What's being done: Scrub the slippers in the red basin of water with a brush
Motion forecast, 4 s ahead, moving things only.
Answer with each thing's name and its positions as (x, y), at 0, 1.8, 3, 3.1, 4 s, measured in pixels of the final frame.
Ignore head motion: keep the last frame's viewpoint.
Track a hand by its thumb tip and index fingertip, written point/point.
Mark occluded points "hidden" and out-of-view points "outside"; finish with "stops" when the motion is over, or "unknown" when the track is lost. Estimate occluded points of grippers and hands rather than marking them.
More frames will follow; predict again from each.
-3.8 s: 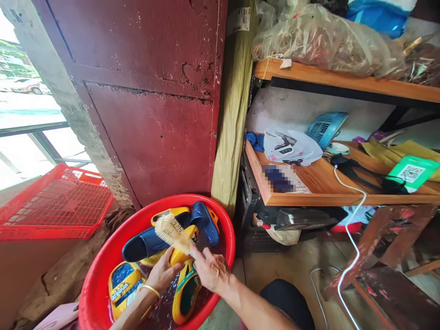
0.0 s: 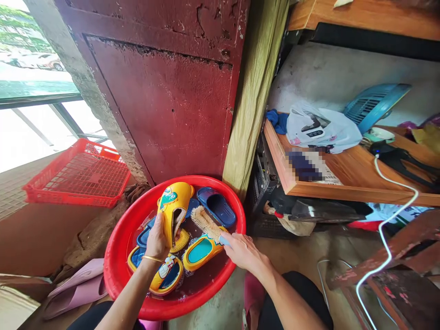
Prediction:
scrub brush with light blue handle: (208, 225) (211, 243) (227, 247) (229, 248) (230, 252)
yellow clog with green cartoon: (175, 209) (174, 211) (187, 220) (179, 232) (186, 231)
left hand: (162, 213)/(175, 212) (174, 220)/(163, 208) (180, 219)/(172, 210) (173, 216)/(176, 210) (178, 222)/(185, 219)
right hand: (228, 247)/(221, 236) (237, 258)/(224, 251) unknown

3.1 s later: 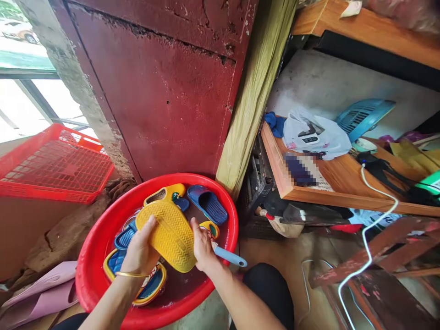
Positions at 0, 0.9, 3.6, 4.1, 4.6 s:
scrub brush with light blue handle: (221, 252) (222, 256) (165, 241) (159, 258) (153, 257)
yellow clog with green cartoon: (168, 235) (177, 234) hidden (143, 227) (151, 229)
left hand: (163, 218)/(167, 212) (169, 225)/(176, 221) unknown
right hand: (197, 218)/(189, 231) (200, 227)/(190, 239) (199, 265)/(178, 247) (188, 284)/(170, 267) (188, 269)/(168, 262)

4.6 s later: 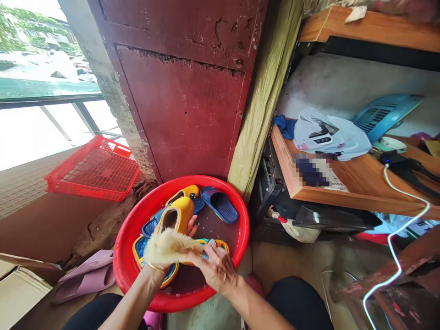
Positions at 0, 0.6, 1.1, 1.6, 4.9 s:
scrub brush with light blue handle: (172, 247) (194, 220) (189, 233) (228, 206) (234, 211)
yellow clog with green cartoon: (170, 224) (179, 226) (183, 231) (188, 235) hidden
yellow slide with blue insole: (169, 274) (169, 274) (169, 274) (169, 274) (207, 235)
right hand: (201, 261)/(185, 253) (207, 250)/(198, 234) (211, 249)/(197, 238) (232, 228)/(228, 214) (226, 226)/(235, 210)

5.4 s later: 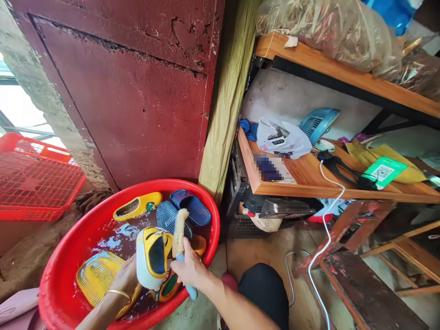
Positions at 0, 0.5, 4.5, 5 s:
scrub brush with light blue handle: (180, 237) (170, 243) (157, 244) (163, 242)
yellow slide with blue insole: (154, 257) (144, 246) (145, 241) (145, 251)
yellow slide with blue insole: (103, 280) (103, 280) (103, 280) (78, 262)
left hand: (153, 245)/(151, 242) (137, 257)/(139, 239) (150, 266)/(151, 266) (127, 257)/(105, 252)
right hand: (172, 265)/(178, 240) (181, 264)/(175, 246) (171, 264)/(162, 252) (177, 260)/(168, 247)

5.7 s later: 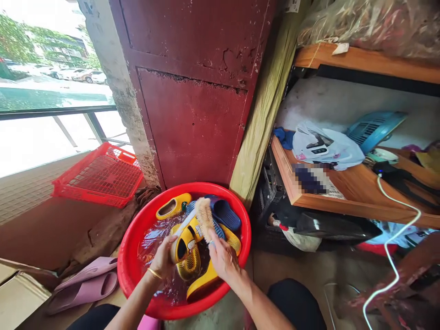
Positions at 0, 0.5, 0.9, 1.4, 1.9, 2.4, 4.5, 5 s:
scrub brush with light blue handle: (206, 220) (188, 238) (178, 248) (204, 237) (217, 224) (211, 225) (201, 259) (215, 230)
yellow slide with blue insole: (187, 238) (188, 234) (188, 233) (175, 229) (176, 224) (176, 228) (193, 252) (184, 239)
left hand: (179, 239)/(186, 234) (182, 239)/(188, 239) (176, 232)/(186, 229) (165, 229)/(177, 223) (167, 234)/(177, 228) (171, 241)/(166, 239) (182, 231)/(195, 234) (189, 236)/(177, 225)
right hand: (210, 251)/(206, 233) (210, 261)/(200, 243) (202, 274)/(189, 254) (224, 263)/(215, 247) (234, 244)/(223, 233) (223, 245)/(223, 228) (205, 270)/(196, 260) (230, 248)/(226, 231)

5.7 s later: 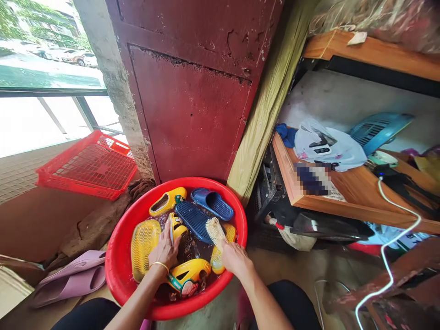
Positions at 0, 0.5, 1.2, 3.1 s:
yellow clog with green cartoon: (189, 274) (189, 274) (189, 274) (161, 258)
yellow slide with blue insole: (175, 229) (187, 249) (182, 248) hidden
left hand: (178, 236)/(168, 223) (180, 248)/(179, 250) (177, 243)/(175, 232) (172, 251)/(168, 252)
right hand: (228, 254)/(221, 241) (227, 255)/(222, 239) (226, 258)/(222, 239) (229, 264)/(223, 242)

